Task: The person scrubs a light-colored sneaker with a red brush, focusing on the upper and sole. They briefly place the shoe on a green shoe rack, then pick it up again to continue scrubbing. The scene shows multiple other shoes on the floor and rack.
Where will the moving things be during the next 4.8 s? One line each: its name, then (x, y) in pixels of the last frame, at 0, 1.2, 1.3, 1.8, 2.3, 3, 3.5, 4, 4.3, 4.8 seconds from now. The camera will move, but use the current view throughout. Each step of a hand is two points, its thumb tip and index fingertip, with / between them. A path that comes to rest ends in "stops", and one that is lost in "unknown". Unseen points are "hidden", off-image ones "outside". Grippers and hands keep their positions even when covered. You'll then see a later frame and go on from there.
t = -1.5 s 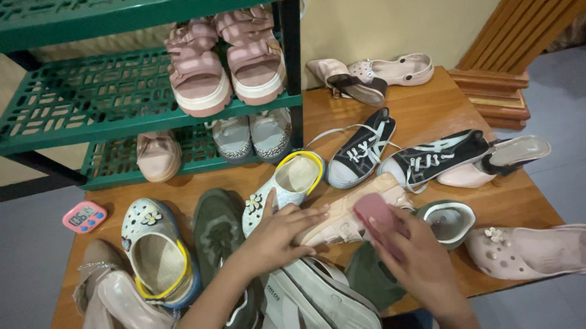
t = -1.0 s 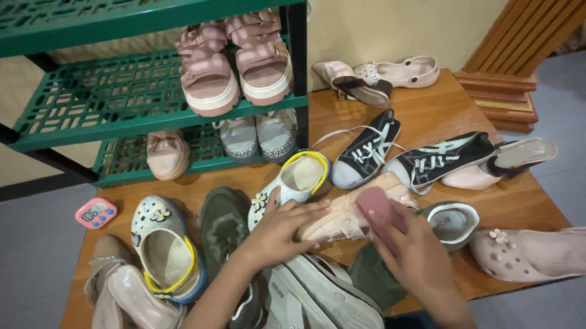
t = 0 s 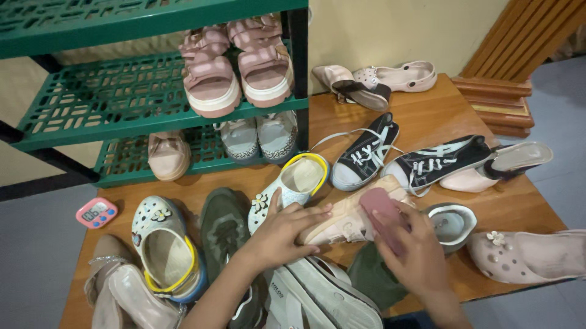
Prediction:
red scrub brush: (385, 218) (353, 235) (352, 236) (327, 254) (390, 210) (340, 226) (407, 199) (394, 205) (384, 194) (376, 197)
left hand: (314, 256)/(329, 215) (313, 255)/(320, 205) (315, 257)/(315, 203) (313, 257)/(316, 205) (313, 258)/(315, 203) (311, 258)/(315, 213) (313, 260)/(317, 211) (312, 260)/(328, 217) stops
right hand: (378, 238)/(376, 213) (357, 257)/(347, 236) (356, 259)/(344, 239) (332, 277)/(319, 256) (386, 236)/(379, 207) (341, 250)/(325, 224) (399, 221)/(407, 200) (384, 227)/(390, 201) (374, 214)/(383, 190) (368, 216)/(367, 190)

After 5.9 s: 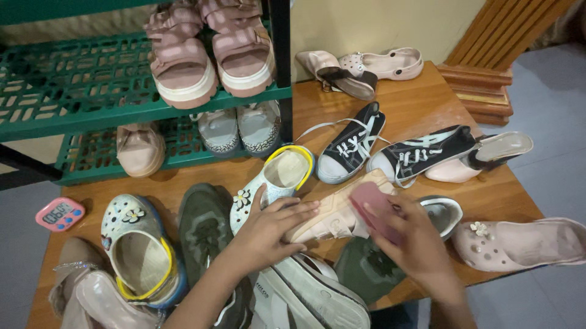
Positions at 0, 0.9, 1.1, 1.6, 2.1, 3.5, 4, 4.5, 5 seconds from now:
red scrub brush: (376, 211) (379, 217) (373, 211) (366, 197) (367, 192) (375, 187) (376, 187) (376, 193) (382, 200)
right hand: (373, 234)/(371, 206) (375, 240)/(371, 215) (368, 235)/(364, 207) (364, 219)/(367, 204) (368, 217)/(358, 192) (374, 207)/(364, 185) (376, 210)/(363, 186) (376, 217)/(365, 193) (384, 227)/(373, 199)

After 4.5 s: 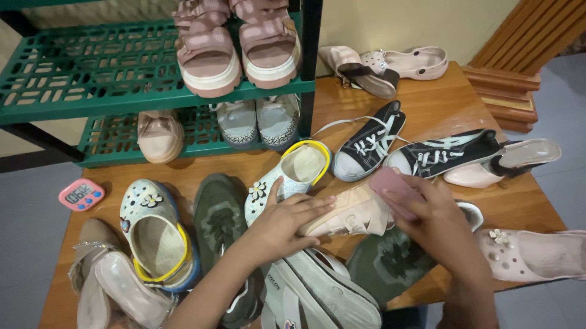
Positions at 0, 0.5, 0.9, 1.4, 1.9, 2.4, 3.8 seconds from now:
red scrub brush: (397, 193) (403, 200) (376, 183) (355, 224) (387, 214) (376, 201) (352, 214)
light pink sneaker: (352, 210) (356, 208) (352, 210) (360, 204) (357, 200) (353, 199) (353, 196)
left hand: (315, 247)/(332, 205) (316, 248)/(333, 206) (316, 248)/(332, 205) (314, 243)/(330, 203) (312, 224)/(314, 191) (315, 224)/(324, 195) (316, 227)/(319, 203)
right hand: (396, 217)/(386, 192) (403, 228)/(394, 199) (372, 206)/(367, 181) (349, 254)/(346, 220) (379, 238)/(382, 204) (366, 222)/(370, 191) (352, 239)/(341, 209)

